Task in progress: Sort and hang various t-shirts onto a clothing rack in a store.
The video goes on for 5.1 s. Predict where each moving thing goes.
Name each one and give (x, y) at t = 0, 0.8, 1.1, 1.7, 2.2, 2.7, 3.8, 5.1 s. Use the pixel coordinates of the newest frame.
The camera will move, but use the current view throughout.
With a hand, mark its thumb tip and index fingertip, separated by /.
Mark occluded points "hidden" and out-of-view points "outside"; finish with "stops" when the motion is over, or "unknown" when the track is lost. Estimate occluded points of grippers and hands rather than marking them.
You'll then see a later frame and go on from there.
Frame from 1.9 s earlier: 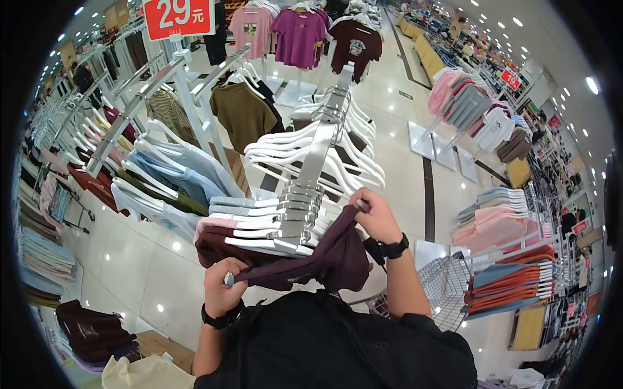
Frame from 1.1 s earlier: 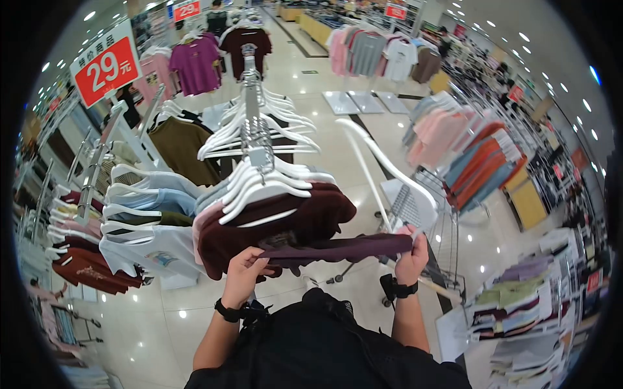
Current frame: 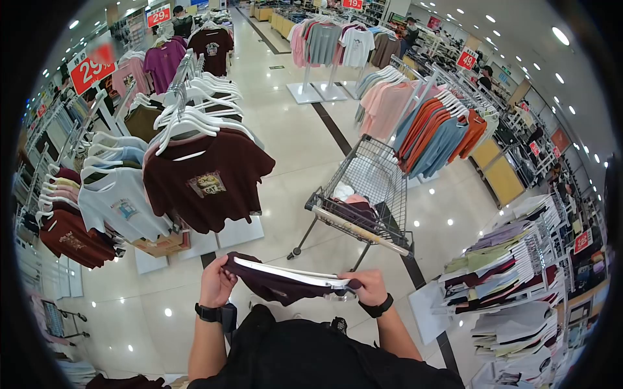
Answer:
dark purple t-shirt with colorful emblem: (280, 287) (305, 291) (283, 293) (284, 267) (251, 241) (231, 214) (217, 161) (199, 163)
white hanger: (294, 275) (309, 283) (298, 286) (279, 231) (241, 224) (219, 192) (204, 145) (207, 136)
left hand: (220, 254)/(226, 256) (239, 259)/(246, 261) (258, 270)/(254, 273) (245, 249)/(234, 245) (197, 230)/(184, 228) (183, 202)/(169, 202) (173, 154)/(168, 147) (152, 164)/(150, 158)
right hand: (351, 280)/(342, 275) (365, 285)/(356, 282) (342, 288)/(331, 281) (315, 242)/(311, 237) (296, 211)/(297, 213) (260, 172)/(261, 171) (243, 123)/(241, 122) (252, 124)/(255, 121)

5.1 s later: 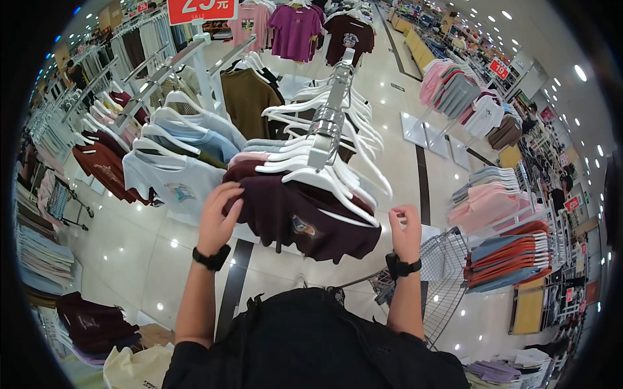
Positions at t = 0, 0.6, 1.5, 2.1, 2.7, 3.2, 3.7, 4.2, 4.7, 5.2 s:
white hanger: (350, 146) (350, 146) (350, 146) (343, 132) (349, 130) (468, 231) (412, 315) (436, 320) (373, 298) (363, 314)
left hand: (240, 203)/(240, 192) (263, 188)/(268, 181) (247, 205)/(245, 200) (219, 245)/(219, 242) (238, 245)/(239, 245) (243, 279)/(245, 279) (332, 312)/(335, 294) (401, 328)/(396, 329) (379, 334)/(375, 341) (374, 348)/(372, 352)
right hand: (388, 216)/(392, 212) (368, 219)/(373, 222) (352, 211)/(357, 209) (363, 158)/(368, 151) (384, 157)/(386, 155) (452, 277)/(453, 275) (426, 340)/(431, 333) (462, 323)/(461, 321) (410, 295)/(409, 294) (390, 296)/(396, 292)

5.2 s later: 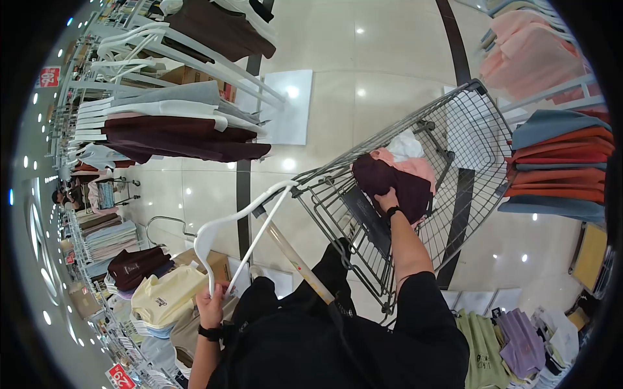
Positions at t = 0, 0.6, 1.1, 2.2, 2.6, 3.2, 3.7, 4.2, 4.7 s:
white hanger: (234, 231) (231, 233) (220, 224) (126, 216) (145, 187) (114, 189) (108, 221) (104, 214) (102, 253)
dark purple t-shirt with Paris lettering: (391, 185) (392, 193) (255, 270) (146, 270) (153, 237) (220, 209) (146, 221) (142, 230) (167, 265)
left hand: (218, 284)/(228, 287) (213, 285)/(220, 285) (209, 281)/(216, 276) (140, 264)/(138, 265) (146, 235)/(148, 232) (107, 223)/(118, 228) (105, 233)/(114, 236) (105, 194)/(108, 201) (169, 229)/(175, 222)
right hand: (376, 194)/(391, 186) (409, 173)/(412, 177) (201, 332)/(215, 325) (158, 278)/(144, 270) (151, 259)/(147, 253) (186, 178)/(202, 176) (112, 218)/(113, 214) (108, 234)/(113, 233) (112, 281)/(117, 277)

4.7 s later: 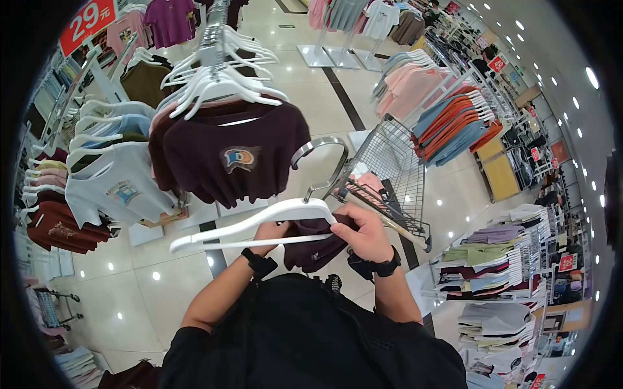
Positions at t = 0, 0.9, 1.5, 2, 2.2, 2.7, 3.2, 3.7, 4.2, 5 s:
white hanger: (273, 222) (353, 209) (262, 138) (214, 97) (219, 99) (221, 105) (224, 101) stops
dark purple t-shirt with Paris lettering: (313, 245) (319, 230) (270, 197) (239, 165) (244, 164) (244, 168) (243, 170) (235, 165) stops
white hanger: (222, 66) (222, 66) (222, 66) (222, 66) (222, 66) (222, 66) (222, 66) (225, 75) (306, 39) (365, 186)
left hand: (289, 221)/(291, 214) (292, 226)/(291, 213) (200, 180)/(198, 181) (163, 135)/(163, 136) (173, 135)/(171, 139) (172, 141)/(171, 143) (170, 149)/(164, 143) (158, 180)/(156, 180) (206, 174)/(205, 176) (317, 178)/(318, 165)
right hand: (331, 227)/(331, 221) (380, 212)/(382, 207) (327, 156)/(335, 151) (284, 130)/(288, 118) (284, 118)/(289, 104) (281, 118)/(281, 110) (294, 80)/(293, 83) (259, 74)/(263, 72) (339, 68)/(338, 73) (418, 173)/(416, 170)

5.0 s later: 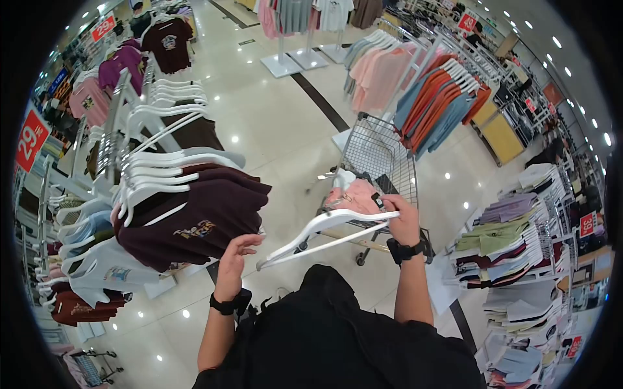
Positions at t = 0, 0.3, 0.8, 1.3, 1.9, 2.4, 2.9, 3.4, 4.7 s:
white hanger: (326, 231) (352, 200) (294, 187) (283, 232) (301, 222) (305, 235) (326, 304) (343, 303) (182, 339)
pink t-shirt with chest print: (355, 197) (355, 197) (355, 197) (343, 203) (351, 187) (343, 197) (338, 268) (341, 275) (212, 320)
left hand: (252, 257)/(254, 238) (321, 230)/(316, 226) (307, 206)/(312, 219) (302, 243)/(308, 256) (279, 257)/(274, 267) (276, 265)/(265, 270) (265, 283)/(269, 263) (256, 326)/(259, 327) (181, 347)/(176, 343)
right hand: (386, 202)/(383, 198) (391, 182)/(390, 179) (350, 180)/(348, 181) (328, 198)/(328, 200) (366, 171)/(367, 174) (360, 201)/(357, 200) (387, 253)/(373, 244) (411, 287)/(402, 280) (210, 323)/(203, 312)

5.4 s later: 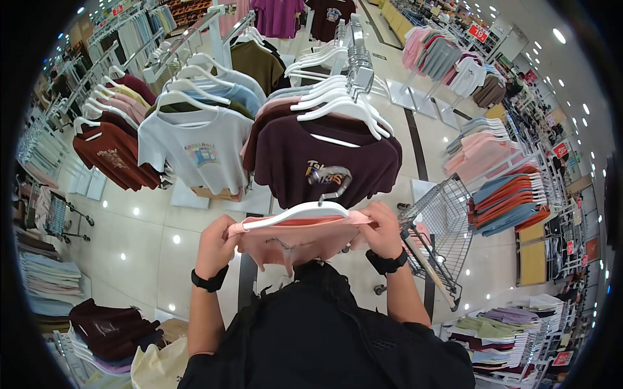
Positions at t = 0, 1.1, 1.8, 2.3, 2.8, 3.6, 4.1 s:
white hanger: (304, 214) (343, 119) stops
pink t-shirt with chest print: (297, 241) (320, 177) stops
white hanger: (321, 66) (321, 66) (346, 74) (423, 114) (452, 200) (426, 224) (378, 201)
left hand: (239, 234)/(236, 235) (272, 133)/(267, 124) (256, 175)/(253, 174) (282, 187)/(279, 186) (333, 244)/(331, 238) (433, 226)/(428, 231) (423, 208)/(421, 221)
right hand: (358, 223)/(358, 216) (412, 121)/(411, 116) (391, 84)/(391, 87) (449, 141)/(450, 155) (472, 223)/(467, 233) (463, 239)/(462, 242) (411, 238)/(410, 240)

